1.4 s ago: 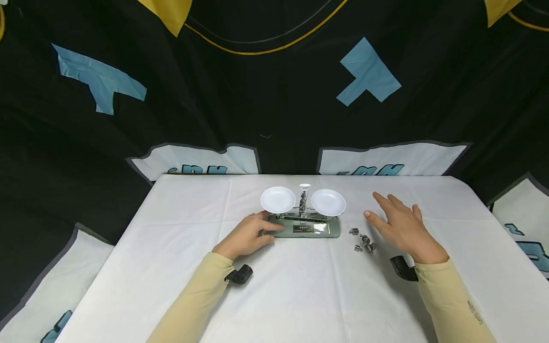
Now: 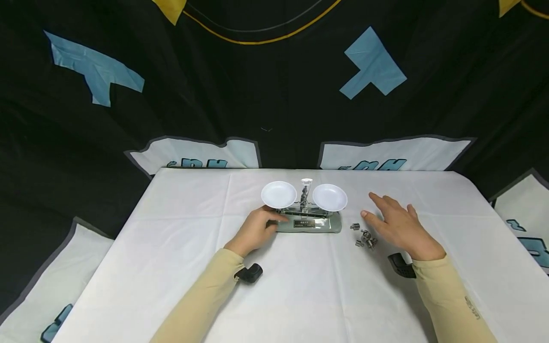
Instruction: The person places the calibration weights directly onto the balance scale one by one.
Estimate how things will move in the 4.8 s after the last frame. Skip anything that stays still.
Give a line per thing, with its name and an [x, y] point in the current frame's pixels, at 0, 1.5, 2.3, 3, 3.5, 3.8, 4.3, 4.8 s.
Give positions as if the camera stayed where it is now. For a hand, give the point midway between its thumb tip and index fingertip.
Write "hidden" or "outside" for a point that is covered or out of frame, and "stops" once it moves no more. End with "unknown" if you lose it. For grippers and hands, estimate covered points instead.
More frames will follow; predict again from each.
right hand: [358, 202] [372, 195] [379, 216] [372, 224] [368, 236] [366, 238] stops

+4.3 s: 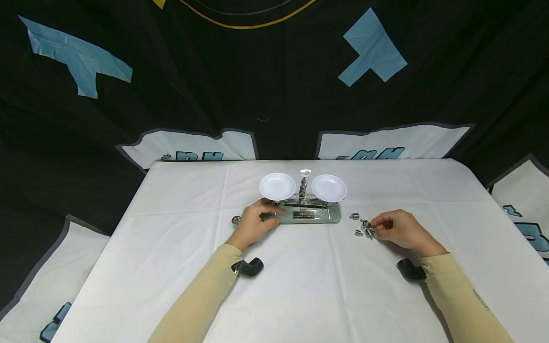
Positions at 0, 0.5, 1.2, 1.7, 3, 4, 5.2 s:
small steel calibration weight: [374, 230] [374, 229] [377, 224] [380, 214] [352, 179] [324, 180] [320, 184]
right hand: [365, 231] [363, 232] [368, 226] [370, 217] [342, 183] [317, 181] [315, 185]

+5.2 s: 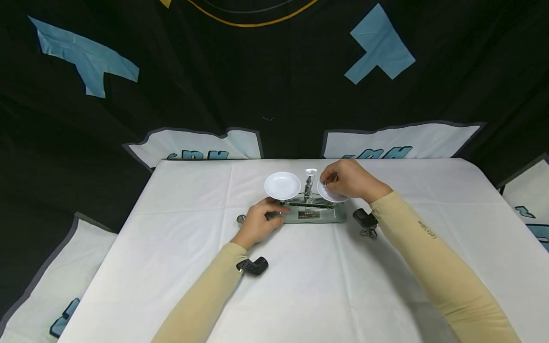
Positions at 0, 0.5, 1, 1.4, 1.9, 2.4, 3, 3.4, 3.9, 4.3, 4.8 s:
right hand: [320, 184] [319, 185] [326, 180] [349, 176] [372, 182] [381, 198] [374, 209] [372, 210] [368, 218] [364, 223] [363, 225]

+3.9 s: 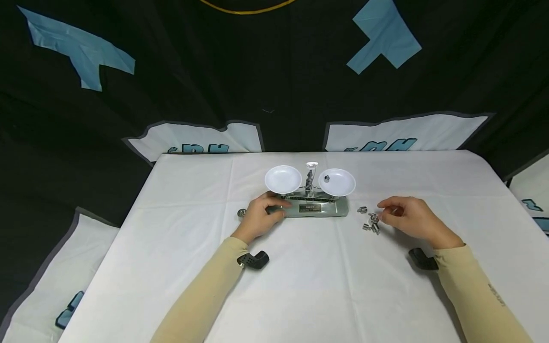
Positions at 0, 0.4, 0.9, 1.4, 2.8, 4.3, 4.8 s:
right hand: [370, 212] [366, 218] [365, 220] [364, 220] [362, 221] [367, 215] [364, 216]

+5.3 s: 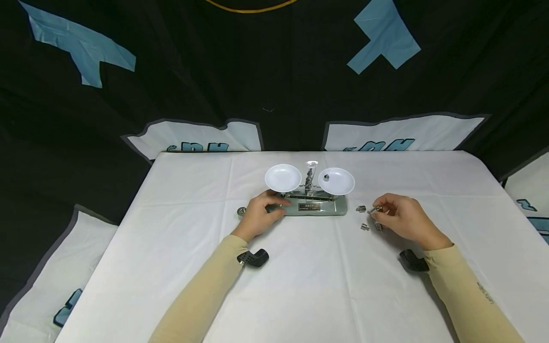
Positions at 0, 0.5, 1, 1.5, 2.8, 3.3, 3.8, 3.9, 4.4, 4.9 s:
larger steel calibration weight: [377, 209] [378, 198] [371, 174] [351, 167] [334, 169] [332, 173] stops
right hand: [366, 212] [367, 201] [359, 178] [341, 170] [325, 172] [325, 174] [326, 174] [325, 174] [324, 174] [336, 168]

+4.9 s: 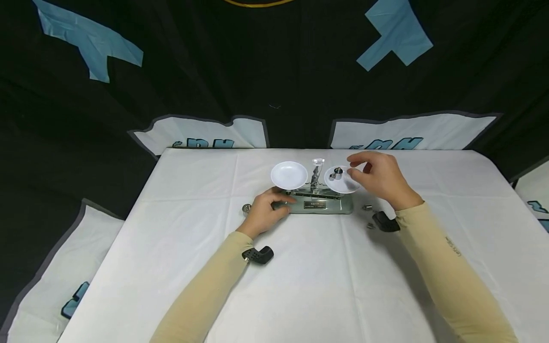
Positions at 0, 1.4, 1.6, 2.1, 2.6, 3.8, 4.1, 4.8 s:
small steel calibration weight: [367, 208] [367, 208] [367, 208] [367, 208] [366, 206] [366, 205] [367, 204] [372, 197]
right hand: [343, 167] [366, 189] [363, 196] [359, 205] [356, 209] [355, 207] [355, 209] [361, 200]

